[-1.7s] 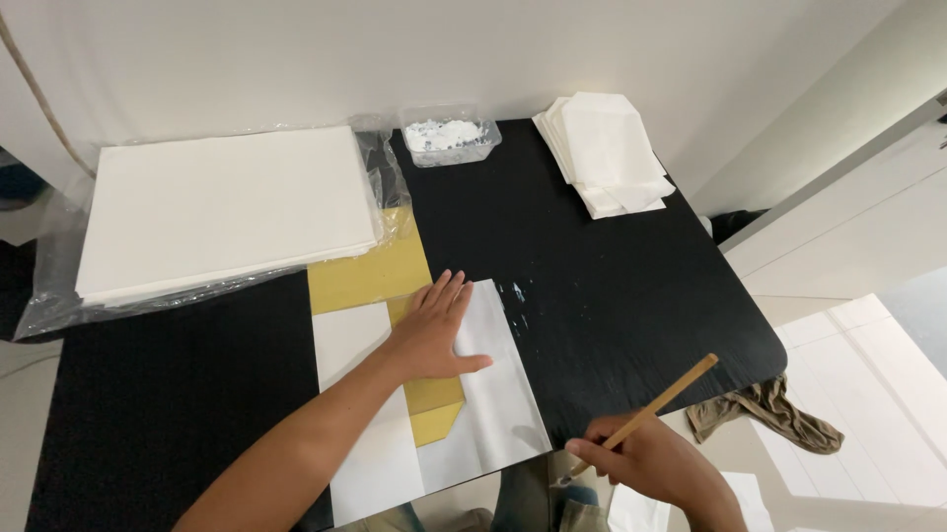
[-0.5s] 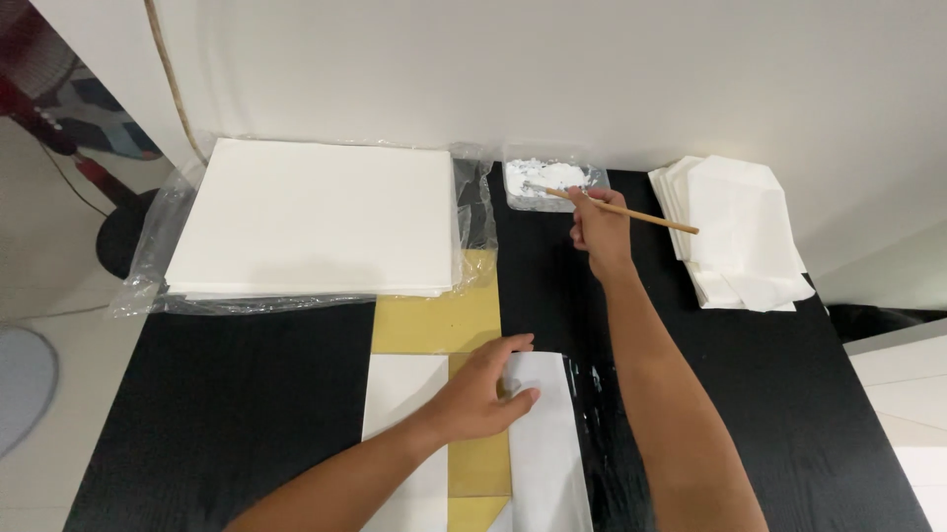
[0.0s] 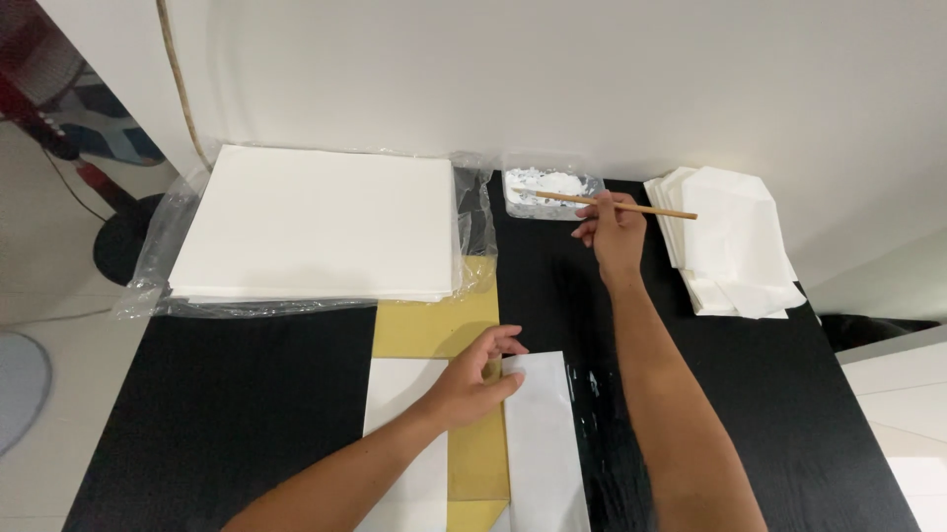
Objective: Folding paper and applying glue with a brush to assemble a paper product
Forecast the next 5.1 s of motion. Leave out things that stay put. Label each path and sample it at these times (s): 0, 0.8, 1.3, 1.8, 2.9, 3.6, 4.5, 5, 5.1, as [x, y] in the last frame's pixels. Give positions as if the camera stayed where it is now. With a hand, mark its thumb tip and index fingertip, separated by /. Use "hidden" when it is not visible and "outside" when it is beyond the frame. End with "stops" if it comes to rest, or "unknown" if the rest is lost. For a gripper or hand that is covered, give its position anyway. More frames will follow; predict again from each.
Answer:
white paper sheet: [476, 455] [478, 450] [479, 473] [473, 493] [479, 477] [474, 481] [455, 491] stops
left hand: [520, 373]/[521, 331] [518, 373]/[521, 331] [513, 378]/[516, 327] outside/[461, 481] [441, 513]/[430, 450] [453, 523]/[440, 441] outside/[445, 496] outside outside
right hand: [605, 190]/[595, 200] [593, 196]/[599, 204] [592, 332]/[550, 368] [625, 442]/[562, 452] [629, 459]/[549, 419] [617, 448]/[546, 407] [458, 489]/[469, 430] [442, 416]/[465, 377] [443, 397]/[466, 364]

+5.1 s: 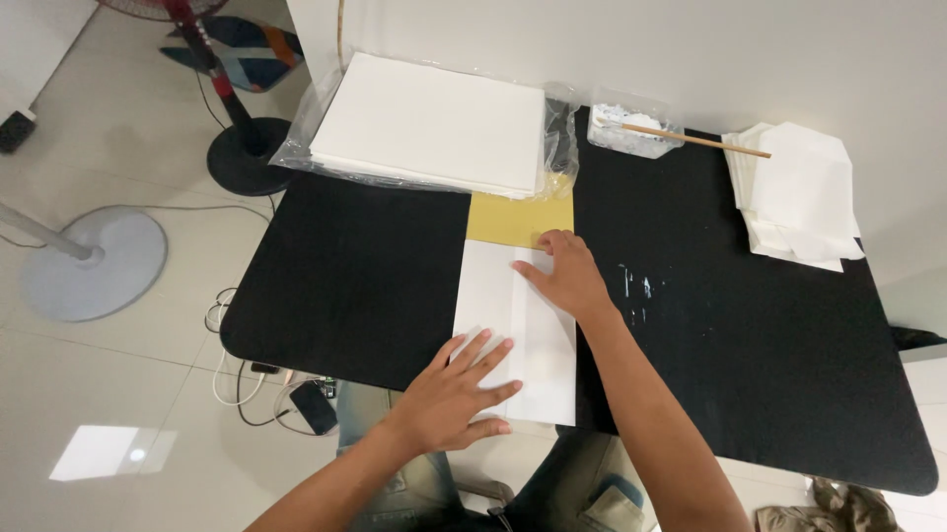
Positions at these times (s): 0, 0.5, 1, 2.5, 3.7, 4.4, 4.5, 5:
left hand: [512, 430]/[521, 385] [500, 427]/[502, 365] [502, 418]/[498, 360] [486, 369]/[505, 341] [476, 381]/[505, 353] [494, 370]/[515, 343] [489, 367]/[515, 344] [479, 355]/[513, 325]
right hand: [516, 266]/[537, 247] [523, 328]/[526, 295] [507, 445]/[508, 405] [533, 396]/[542, 359] [531, 399]/[546, 359] [542, 396]/[538, 347] [540, 398]/[534, 349] [544, 362]/[531, 334]

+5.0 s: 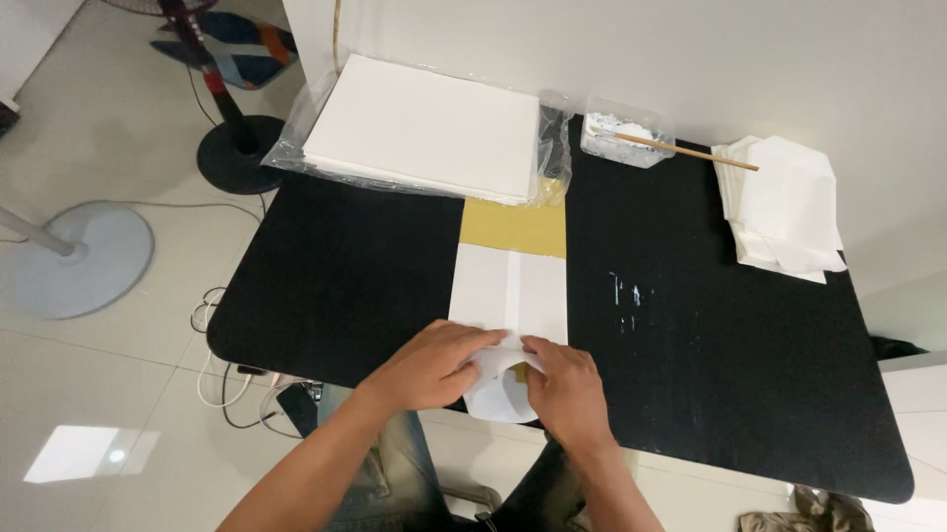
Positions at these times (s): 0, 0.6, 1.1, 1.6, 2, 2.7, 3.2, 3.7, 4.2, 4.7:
left hand: [475, 362]/[508, 332] [488, 334]/[503, 311] [484, 350]/[495, 315] [473, 346]/[474, 335] [482, 372]/[493, 354] [469, 373]/[480, 324] [464, 367]/[473, 315] [452, 368]/[464, 320] [463, 374]/[473, 310] [478, 360]/[488, 326]
right hand: [538, 370]/[526, 342] [526, 340]/[527, 315] [522, 372]/[539, 330] [516, 383]/[532, 338] [511, 424]/[511, 341] [539, 422]/[551, 338] [537, 422]/[549, 333] [548, 404]/[559, 343] [518, 396]/[544, 342] [526, 362]/[545, 344]

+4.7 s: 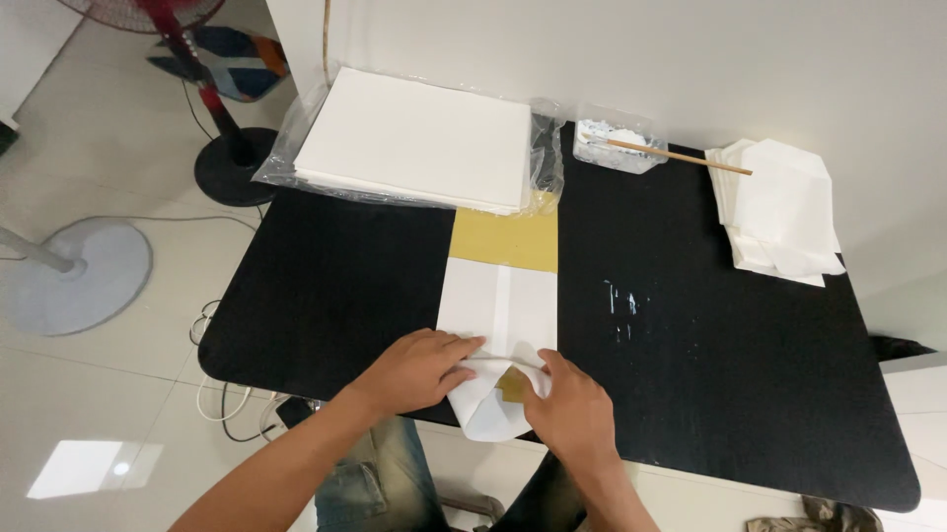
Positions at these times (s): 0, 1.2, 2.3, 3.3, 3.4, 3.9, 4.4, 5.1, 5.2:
left hand: [472, 374]/[482, 340] [486, 347]/[498, 332] [488, 343]/[493, 322] [500, 331]/[497, 315] [501, 329]/[501, 306] [497, 339]/[495, 328] [478, 349]/[493, 334] [488, 428]/[494, 326] [487, 432]/[493, 327]
right hand: [520, 375]/[540, 356] [520, 366]/[523, 334] [524, 364]/[532, 330] [515, 342]/[518, 336] [515, 345]/[519, 333] [518, 358]/[518, 331] [514, 373]/[513, 336] [492, 438]/[505, 329] [488, 438]/[507, 326]

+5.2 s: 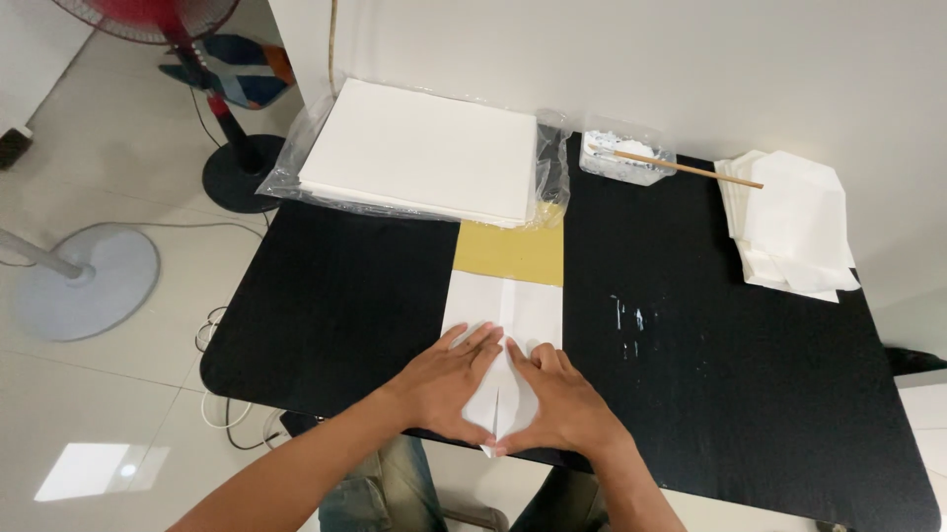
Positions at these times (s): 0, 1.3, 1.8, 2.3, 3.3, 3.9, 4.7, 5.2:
left hand: [491, 448]/[499, 341] [493, 454]/[499, 336] [494, 453]/[490, 346] [489, 441]/[492, 332] [489, 452]/[505, 325] [499, 461]/[504, 324] [465, 402]/[468, 317] [491, 434]/[493, 324]
right hand: [492, 456]/[512, 340] [490, 456]/[510, 338] [494, 461]/[518, 344] [496, 444]/[519, 334] [494, 453]/[515, 326] [495, 454]/[511, 324] [532, 411]/[537, 359] [496, 439]/[515, 336]

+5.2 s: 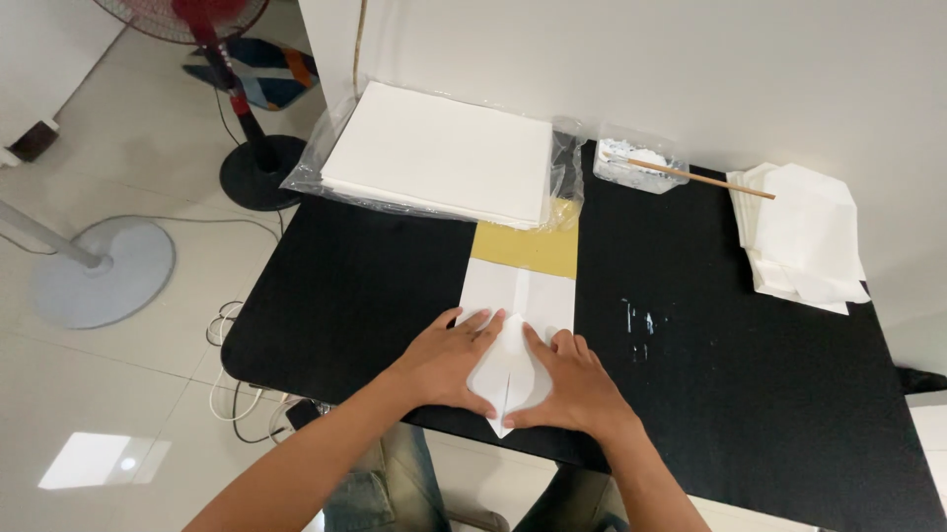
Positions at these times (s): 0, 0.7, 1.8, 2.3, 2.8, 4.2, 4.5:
left hand: [502, 425]/[506, 319] [485, 405]/[494, 319] [486, 405]/[501, 314] [503, 426]/[508, 315] [479, 395]/[488, 314] [495, 333]/[498, 330] [495, 339]/[498, 341]
right hand: [505, 431]/[526, 332] [532, 411]/[540, 344] [531, 412]/[541, 347] [508, 427]/[526, 331] [542, 403]/[545, 355] [531, 348]/[534, 340] [531, 349]/[530, 341]

